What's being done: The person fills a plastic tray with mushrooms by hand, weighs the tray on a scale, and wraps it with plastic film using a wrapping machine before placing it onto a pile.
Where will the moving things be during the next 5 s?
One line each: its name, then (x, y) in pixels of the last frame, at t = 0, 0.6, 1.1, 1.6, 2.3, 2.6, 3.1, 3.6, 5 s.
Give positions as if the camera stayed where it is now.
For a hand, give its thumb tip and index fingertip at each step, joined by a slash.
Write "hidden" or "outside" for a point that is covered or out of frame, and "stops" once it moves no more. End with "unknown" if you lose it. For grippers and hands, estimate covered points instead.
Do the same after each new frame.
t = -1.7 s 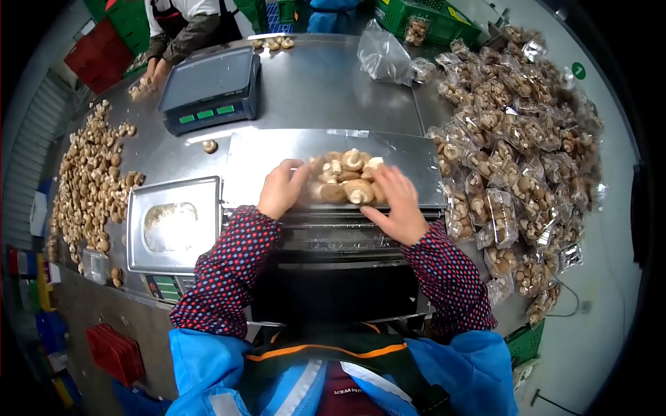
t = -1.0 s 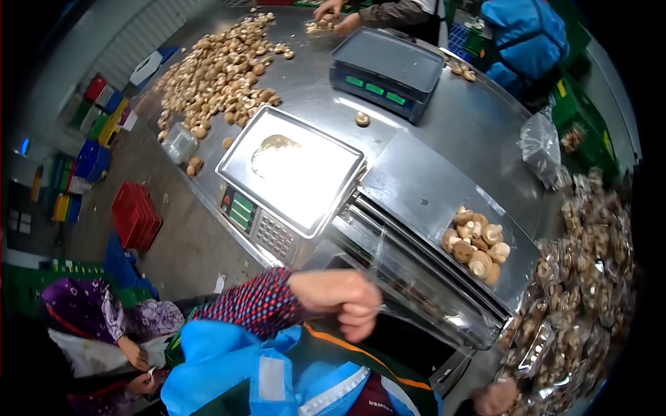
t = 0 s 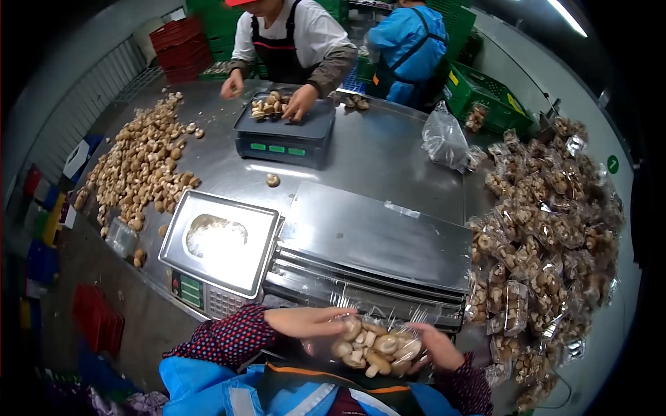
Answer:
clear plastic tray of mushrooms: (377, 347) (348, 375) (362, 377) hidden hidden hidden hidden hidden hidden
clear plastic tray of mushrooms: (271, 106) (271, 106) (271, 106) (271, 106) (271, 106) (271, 106) (271, 106) (345, 204) (405, 239)
sheet of clear plastic film: (379, 335) (343, 370) (370, 373) hidden hidden hidden hidden hidden hidden
left hand: (349, 326)/(354, 317) (277, 339)/(283, 351) (360, 376)/(369, 373) (383, 302)/(384, 298) (280, 275)/(279, 268) (250, 241)/(248, 234) (233, 171)/(220, 154) (340, 220)/(334, 180) (384, 189)/(388, 195)
right hand: (424, 329)/(409, 325) (430, 381)/(423, 388) (393, 373)/(381, 365) (559, 330)/(552, 309) (374, 182)/(380, 183) (373, 190)/(379, 194) (373, 175)/(376, 175) (349, 186)/(348, 174) (444, 207)/(437, 205)

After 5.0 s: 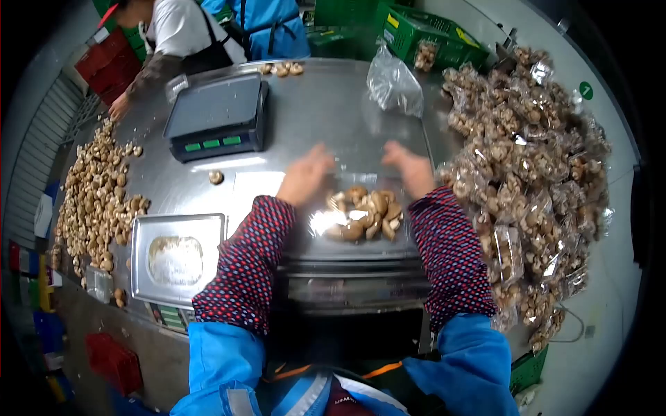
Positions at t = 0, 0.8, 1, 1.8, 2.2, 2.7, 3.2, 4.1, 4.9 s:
clear plastic tray of mushrooms: (362, 214) (354, 335) (350, 339) (375, 369) (336, 378) (376, 386) (523, 306) hidden hidden
sheet of clear plastic film: (359, 203) (353, 327) (344, 338) (369, 368) (333, 377) (380, 384) (524, 307) hidden hidden
left hand: (322, 163)/(331, 168) (303, 337)/(307, 323) (289, 327)/(290, 329) (316, 355)/(319, 357) (267, 359)/(276, 362) (377, 373)/(377, 372) (408, 351)/(409, 346) (108, 292)/(104, 289) (98, 284)/(96, 291)
right hand: (402, 166)/(394, 165) (403, 322)/(391, 326) (399, 334)/(391, 339) (428, 362)/(415, 365) (388, 367)/(385, 369) (427, 381)/(409, 367) (542, 321)/(532, 307) (157, 293)/(157, 289) (107, 298)/(107, 295)

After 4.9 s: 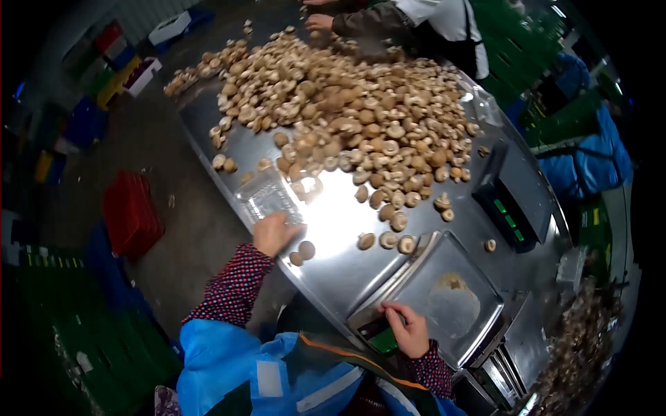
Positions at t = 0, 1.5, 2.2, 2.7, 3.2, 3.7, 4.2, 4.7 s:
clear plastic tray of mushrooms: (268, 199) (411, 146) (451, 182) (472, 316) (469, 314) (463, 310) (453, 298) (453, 298)
left hand: (303, 227)/(283, 227) (409, 156)/(404, 123) (423, 195)/(428, 142) (466, 307)/(487, 299) (452, 239)/(451, 212) (475, 324)/(494, 310) (452, 299)/(461, 298) (344, 222)/(330, 202)
right hand: (389, 313)/(385, 306) (416, 169)/(412, 161) (444, 199)/(440, 191) (447, 315)/(448, 309) (462, 376)/(467, 372) (480, 343)/(499, 329) (457, 341)/(482, 327) (458, 377)/(462, 372)

